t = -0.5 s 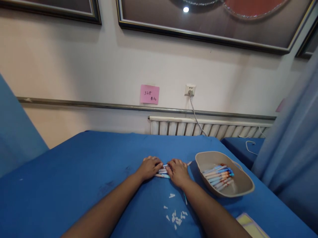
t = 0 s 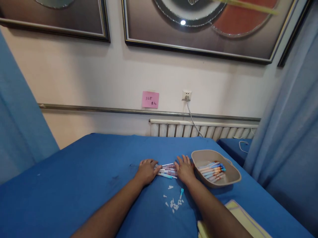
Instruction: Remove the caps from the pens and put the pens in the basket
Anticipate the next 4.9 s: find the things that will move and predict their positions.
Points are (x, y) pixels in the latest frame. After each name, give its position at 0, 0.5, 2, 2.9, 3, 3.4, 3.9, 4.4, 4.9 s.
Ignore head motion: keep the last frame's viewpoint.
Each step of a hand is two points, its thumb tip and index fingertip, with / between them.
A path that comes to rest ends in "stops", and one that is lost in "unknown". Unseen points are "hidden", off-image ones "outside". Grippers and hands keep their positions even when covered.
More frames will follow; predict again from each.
white pen refill: hidden hidden hidden (171, 180) (172, 180) (173, 175) (174, 172) stops
left hand: (161, 166)/(159, 164) (148, 165)/(151, 166) (153, 181)/(153, 184) (157, 181)/(159, 181) (157, 179)/(158, 182) (156, 182)/(158, 183) (158, 183)/(158, 185) (157, 184)/(157, 187) (162, 179)/(160, 178)
right hand: (176, 164)/(177, 159) (176, 173)/(175, 171) (176, 183)/(176, 183) (182, 183)/(177, 182) (182, 184)/(177, 182) (178, 174)/(176, 177) (177, 168)/(177, 172) (180, 166)/(181, 172) (180, 166)/(178, 170)

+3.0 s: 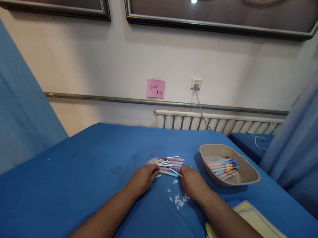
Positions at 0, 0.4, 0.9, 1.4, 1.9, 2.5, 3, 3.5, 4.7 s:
white pen refill: (176, 173) (177, 168) (179, 165) (183, 165) (181, 165) (181, 165) (179, 166) (175, 171) (165, 172)
left hand: (159, 171)/(160, 174) (159, 174)/(161, 175) (161, 175)/(161, 177) (160, 176)/(159, 178) (165, 171)/(163, 170) (166, 175)/(165, 174) (166, 175)/(165, 174) (165, 169)/(163, 168) (155, 184)/(154, 182)
right hand: (187, 178)/(181, 175) (182, 168)/(180, 170) (182, 162)/(182, 165) (186, 159)/(186, 166) (185, 160)/(183, 163) (186, 160)/(184, 163) (185, 160)/(182, 164) (175, 170)/(177, 173) (173, 178)/(168, 172)

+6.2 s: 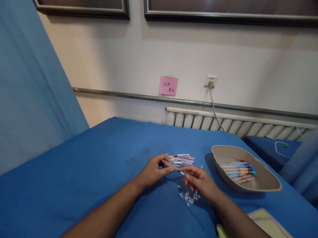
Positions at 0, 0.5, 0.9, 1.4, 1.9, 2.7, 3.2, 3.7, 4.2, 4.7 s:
white pen refill: (179, 171) (185, 177) (191, 185) (192, 174) (182, 161) (164, 142) (161, 141) (175, 152) (181, 158) (184, 164)
pale pink pen barrel: (169, 165) (173, 171) (180, 183) (183, 178) (176, 167) (160, 150) (157, 148) (170, 158) (175, 164) (178, 169)
pale pink pen cap: (202, 167) (202, 167) (202, 167) (202, 167) (202, 167) (202, 167) (202, 167) (202, 167) (198, 165) (203, 158)
left hand: (175, 170)/(171, 167) (179, 176)/(175, 174) (186, 190)/(188, 188) (187, 181)/(191, 179) (179, 168)/(182, 163) (164, 151)/(164, 146) (161, 149)/(160, 145) (172, 160)/(174, 155) (177, 165)/(180, 161) (182, 172)/(182, 167)
right hand: (184, 175)/(180, 172) (186, 169)/(183, 171) (195, 164)/(183, 166) (206, 153)/(191, 158) (195, 178)/(200, 179) (195, 170)/(195, 172) (183, 184)/(175, 176) (205, 165)/(202, 164) (201, 170)/(200, 163) (198, 159)/(199, 155)

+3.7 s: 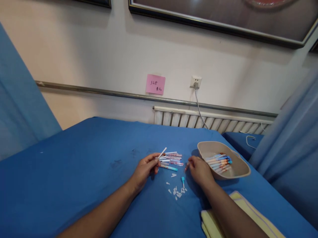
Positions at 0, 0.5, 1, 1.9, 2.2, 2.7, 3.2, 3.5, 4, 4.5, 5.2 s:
white pen refill: (163, 152) (169, 158) (172, 162) (173, 168) hidden hidden hidden hidden hidden hidden hidden
pale pink pen barrel: (158, 159) (163, 163) (166, 168) (167, 170) stops
pale pink pen cap: (187, 167) (185, 163) (189, 155) (182, 163) (181, 166) (182, 168) (180, 168) stops
left hand: (160, 160)/(162, 155) (165, 164)/(168, 160) (170, 171)/(171, 166) (171, 173)/(172, 171) (169, 174)/(173, 172) stops
right hand: (192, 162)/(189, 162) (188, 167)/(187, 161) (185, 157)/(186, 153) (178, 166)/(178, 165) (176, 168)/(177, 168) (177, 168)/(180, 174) (177, 171)/(176, 172) (176, 172)/(175, 169) (175, 172)/(176, 170) (175, 174)/(177, 172) (176, 172)/(178, 175)

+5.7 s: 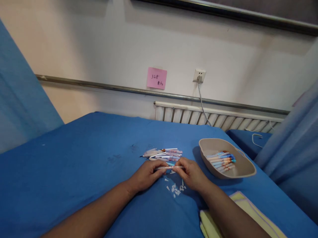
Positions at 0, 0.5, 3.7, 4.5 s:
left hand: (166, 170)/(171, 170) (166, 168)/(168, 170) (166, 186)/(166, 191) (145, 163)/(148, 162)
right hand: (174, 168)/(177, 171) (174, 170)/(175, 167) (180, 161)/(181, 164) (181, 170)/(177, 167)

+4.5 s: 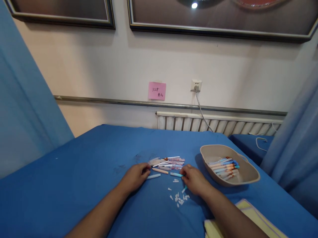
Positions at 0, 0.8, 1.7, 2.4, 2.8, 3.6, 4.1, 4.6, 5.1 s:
white pen refill: hidden (159, 164) (175, 174) (183, 162) (183, 161) (183, 161) (181, 163) (180, 165) (178, 168)
left hand: (150, 172)/(152, 171) (150, 170)/(153, 168) (165, 177)/(165, 181) (171, 176)/(173, 166) (162, 164)/(165, 164) (165, 162)/(165, 165) (168, 170)/(165, 169) stops
right hand: (185, 178)/(181, 176) (183, 175)/(181, 175) (177, 171)/(176, 170) (185, 160)/(184, 160) (185, 160)/(183, 160) (185, 159)/(183, 160) (185, 160)/(182, 163) (184, 161)/(182, 164) (178, 166)/(178, 168)

